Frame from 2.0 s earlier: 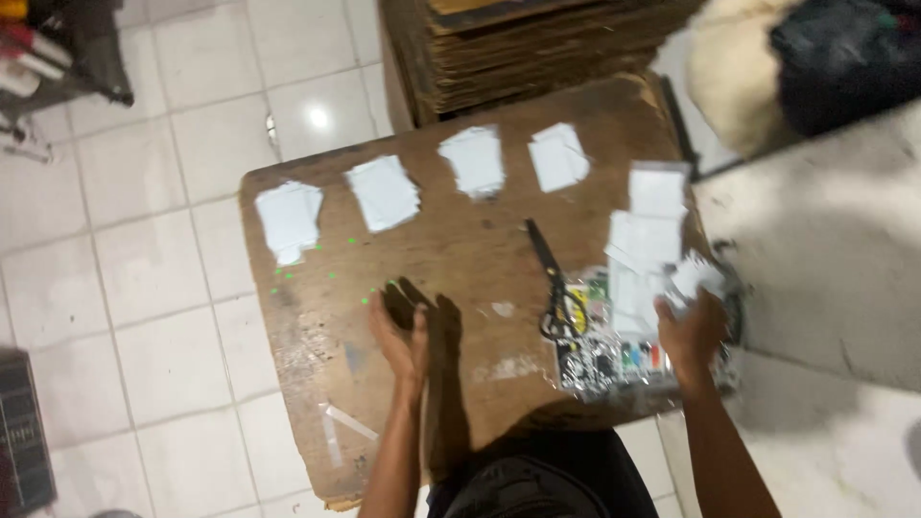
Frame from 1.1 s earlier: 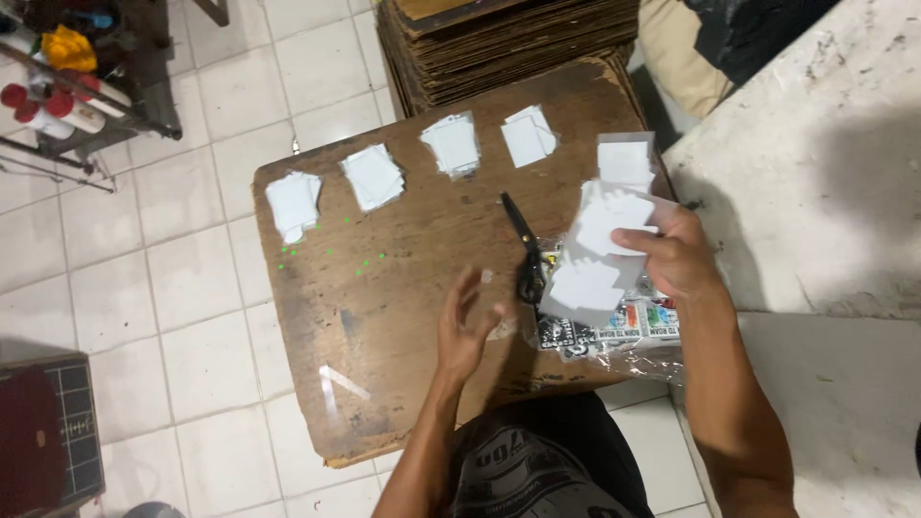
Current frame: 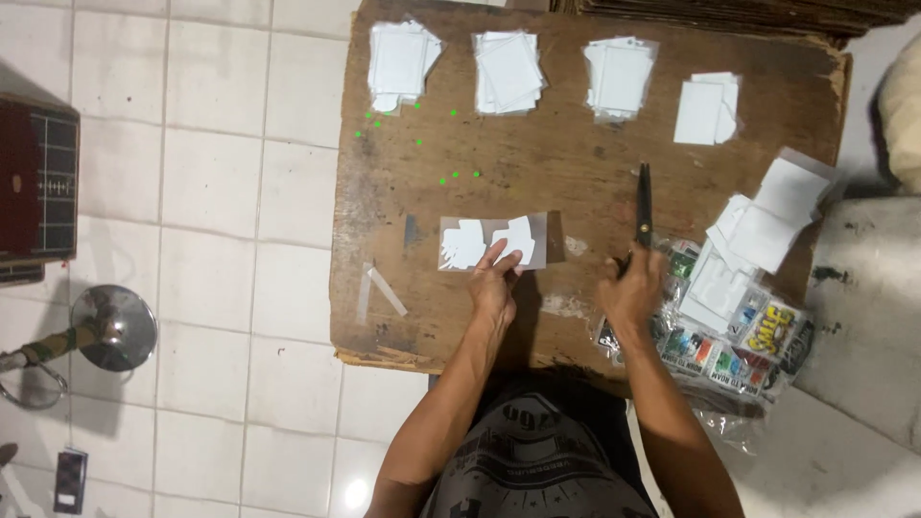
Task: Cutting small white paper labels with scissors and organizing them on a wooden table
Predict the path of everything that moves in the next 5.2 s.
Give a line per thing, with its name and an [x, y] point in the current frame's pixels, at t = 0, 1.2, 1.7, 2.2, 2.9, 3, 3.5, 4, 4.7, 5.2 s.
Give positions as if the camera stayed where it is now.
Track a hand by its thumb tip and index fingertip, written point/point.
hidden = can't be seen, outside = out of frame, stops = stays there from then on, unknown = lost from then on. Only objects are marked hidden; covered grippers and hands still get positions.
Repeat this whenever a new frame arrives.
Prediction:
black scissors: [643, 230] [542, 305] [545, 296] [547, 272] [595, 286] [602, 283] [575, 266] [607, 193] [543, 294] [542, 290]
clear sleeve of jagged white labels: [492, 242] [482, 238] [485, 242] [483, 254] [416, 253] [367, 271] [370, 273] [534, 229] [527, 220] [531, 220]
left hand: [521, 254]/[504, 240] [525, 251]/[504, 237] [527, 254]/[507, 241] [526, 271]/[503, 253] [494, 273]/[442, 226] [438, 296]/[395, 249] [427, 283]/[396, 260] [526, 250]/[508, 231] [526, 244]/[506, 226] [529, 243]/[509, 226]
right hand: [610, 265]/[630, 247] [547, 325]/[542, 316] [542, 325]/[544, 316] [544, 297]/[546, 287] [613, 317]/[608, 325] [618, 311]/[615, 326] [550, 312]/[577, 269] [573, 234]/[615, 201] [552, 322]/[547, 309] [541, 317]/[546, 304]

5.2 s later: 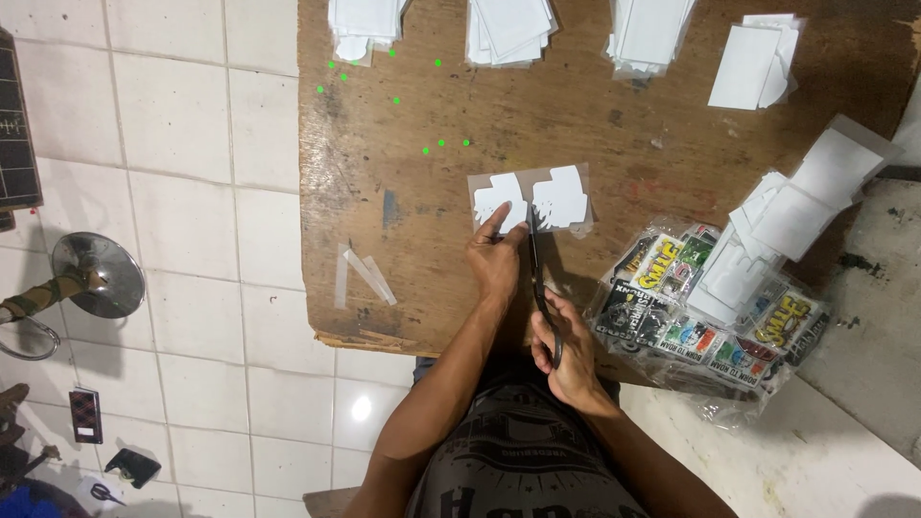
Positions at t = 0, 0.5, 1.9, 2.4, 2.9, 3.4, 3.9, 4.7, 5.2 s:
black scissors: [538, 281] [540, 265] [658, 219] stops
clear sleeve of jagged white labels: [530, 200] [529, 204] outside [367, 4] stops
single jagged white label: hidden hidden [513, 177] [511, 19] stops
clear sleeve of square white labels: [819, 191] [819, 191] [819, 191] [819, 191] [812, 204] [813, 208] [838, 219] [784, 279] [601, 229]
left hand: [527, 225]/[505, 203] [528, 235]/[507, 212] [412, 41]/outside [437, 174]/[374, 154] [460, 232]/[405, 196] [506, 305]/[464, 260] [524, 320]/[492, 278] [539, 311]/[527, 278] [589, 322]/[579, 280]
right hand: [536, 313]/[543, 294] [537, 293]/[544, 273] [543, 196]/[550, 178] [540, 56]/[563, 36] [756, 245]/[782, 258] [750, 240]/[803, 238] [795, 254]/[816, 247] [828, 303]/[830, 298] [607, 273]/[618, 271]

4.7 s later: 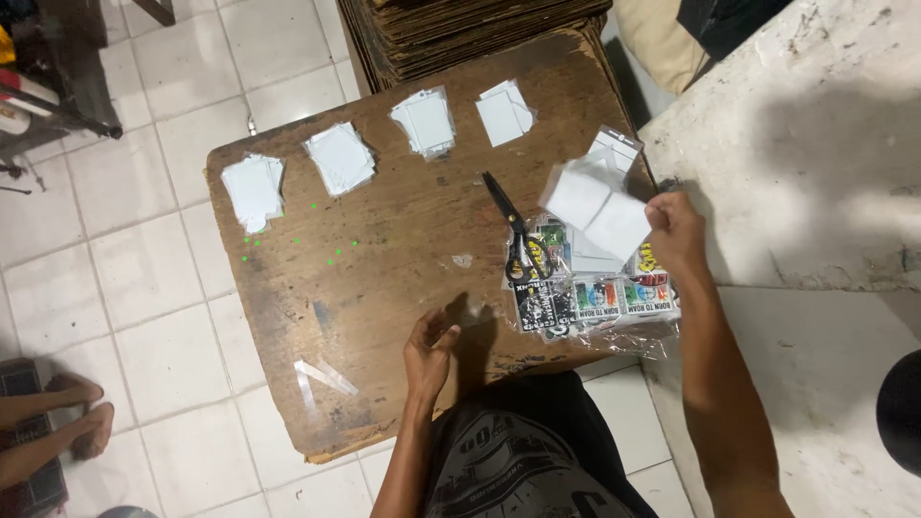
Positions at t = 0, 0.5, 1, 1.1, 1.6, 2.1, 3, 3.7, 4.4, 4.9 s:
black scissors: [515, 226] [515, 226] [515, 226] [515, 226] [515, 226] [515, 226] [507, 240] [455, 311] [456, 309] [448, 289]
clear sleeve of square white labels: [599, 210] [432, 235] [422, 264] [408, 241] [419, 293] [383, 301] [380, 284] stops
left hand: [458, 327]/[441, 310] [476, 304]/[457, 280] [361, 298]/[360, 284] [371, 302]/[376, 294] [418, 327]/[412, 309] [423, 303]/[411, 291] [433, 284]/[413, 279] stops
right hand: [649, 212]/[648, 208] [488, 272]/[496, 268] [464, 228]/[459, 217] [467, 220]/[465, 207] [446, 251]/[460, 233] [428, 269]/[437, 261] [517, 285]/[518, 262] [465, 326]/[468, 318] [464, 334]/[469, 321] [453, 310]/[458, 298]

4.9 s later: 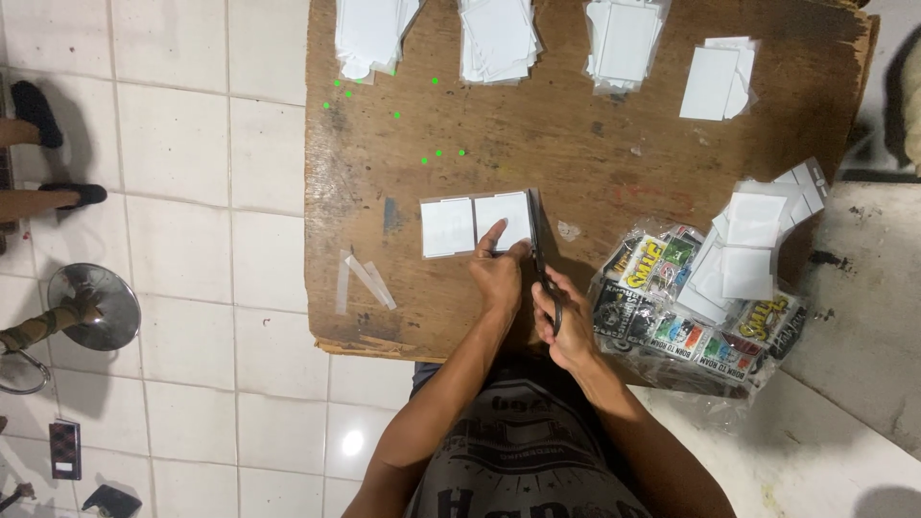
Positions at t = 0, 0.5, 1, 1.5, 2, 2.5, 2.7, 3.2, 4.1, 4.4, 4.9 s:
black scissors: [540, 259] [549, 280] [570, 293] [543, 247] [603, 202] [535, 280] [533, 277] [533, 278] [535, 258] [536, 247] [651, 202]
clear sleeve of square white labels: [476, 224] [442, 212] [371, 257] [481, 248] [518, 212] [522, 206] [523, 206] [524, 206] [525, 211] [527, 215] [404, 106]
thin clear plastic strip: hidden [532, 206] [460, 254] [398, 295] stops
left hand: [527, 242]/[501, 220] [532, 221]/[470, 182] [403, 295]/[363, 259] [533, 277]/[502, 234] [518, 232]/[494, 208] [518, 230]/[492, 208] [518, 231]/[491, 209] [521, 232]/[495, 212] [525, 239]/[500, 216] [527, 244]/[500, 218] [422, 134]/[379, 102]
right hand: [536, 285]/[541, 269] [573, 292]/[556, 272] [605, 291]/[590, 274] [519, 261]/[565, 222] [581, 228]/[608, 202] [549, 317]/[541, 297] [544, 313]/[540, 295] [536, 317]/[542, 296] [534, 294]/[542, 275] [536, 276]/[541, 257] [621, 239]/[651, 223]

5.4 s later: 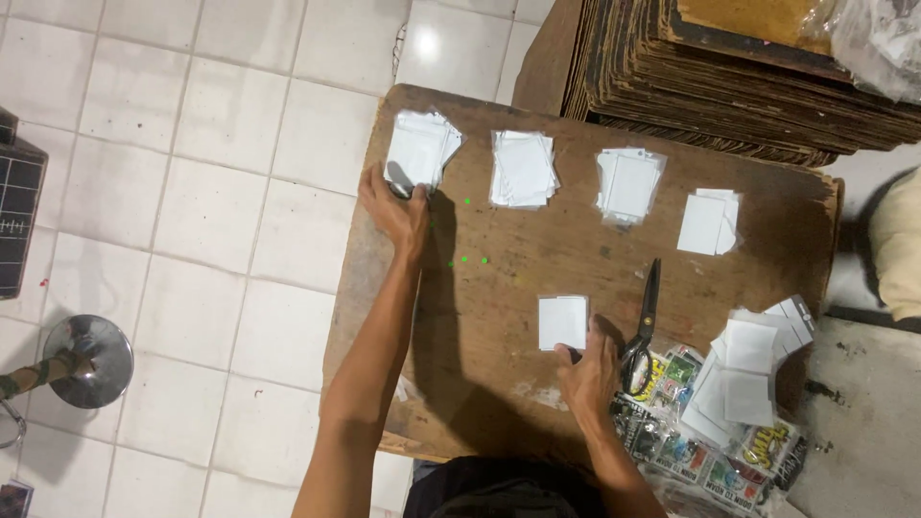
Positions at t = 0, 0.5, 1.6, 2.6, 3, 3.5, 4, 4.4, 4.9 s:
black scissors: [648, 319] [648, 319] [648, 319] [648, 319] [648, 319] [648, 319] [644, 325] [652, 327] [557, 411]
single square white label: [563, 322] [523, 174] stops
clear sleeve of rectangular white labels: [748, 370] [748, 370] [748, 379] [538, 347] [544, 356] [524, 324] [492, 314] [493, 318] [487, 312]
left hand: [423, 190]/[380, 163] [481, 334]/[450, 311] [474, 350]/[455, 321] [543, 375]/[522, 345] [495, 348]/[457, 305] [530, 359]/[524, 337] [515, 333]/[497, 313] [522, 334]/[504, 314] [525, 329]/[511, 310]
right hand: [560, 349]/[593, 320] [545, 186]/[558, 174] [746, 394]/[764, 391] [559, 343]/[569, 326] [563, 341]/[553, 322] [518, 333]/[532, 326] [611, 374]/[641, 353] [634, 373]/[654, 342] [569, 455]/[561, 419]

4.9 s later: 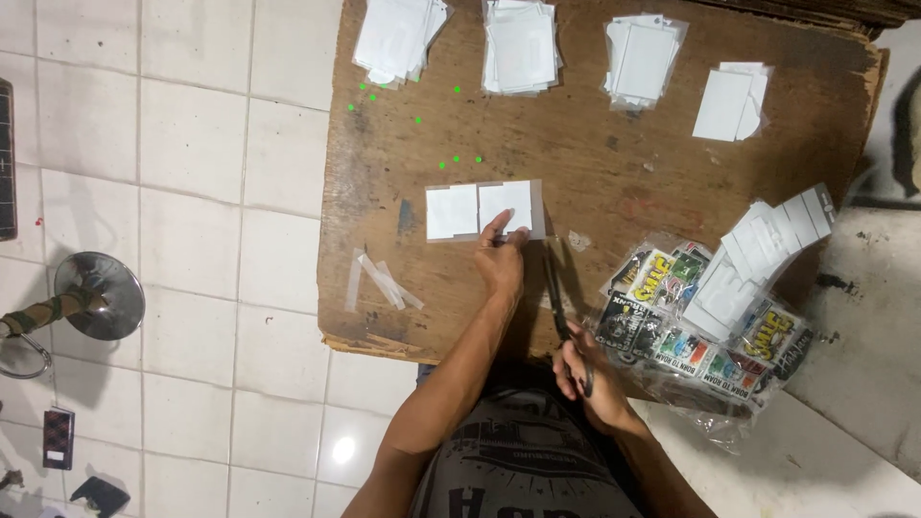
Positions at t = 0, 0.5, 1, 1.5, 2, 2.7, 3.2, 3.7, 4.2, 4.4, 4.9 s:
black scissors: [557, 305] [545, 277] [546, 273] [548, 243] [609, 270] [564, 227] [620, 206] [542, 282] [538, 265] stops
clear sleeve of rectangular white labels: [484, 210] [483, 210] [487, 215] [477, 233] [467, 196] [480, 236] [528, 210] [527, 200] stops
thin clear plastic strip: hidden hidden hidden hidden [528, 216] [409, 280] stops
left hand: [525, 230]/[509, 211] [532, 230]/[509, 214] [535, 237]/[514, 219] [524, 258]/[500, 231] [526, 227]/[482, 179] [518, 276]/[492, 236] [520, 229]/[491, 209] [523, 223]/[498, 204] [524, 224]/[500, 206] stops
right hand: [569, 346]/[562, 315] [547, 302]/[544, 290] [544, 301]/[547, 288] [554, 264]/[548, 257] [633, 305]/[608, 283] [526, 264]/[570, 229] [592, 243]/[624, 219] [553, 316]/[543, 297] [546, 307]/[545, 289] stops

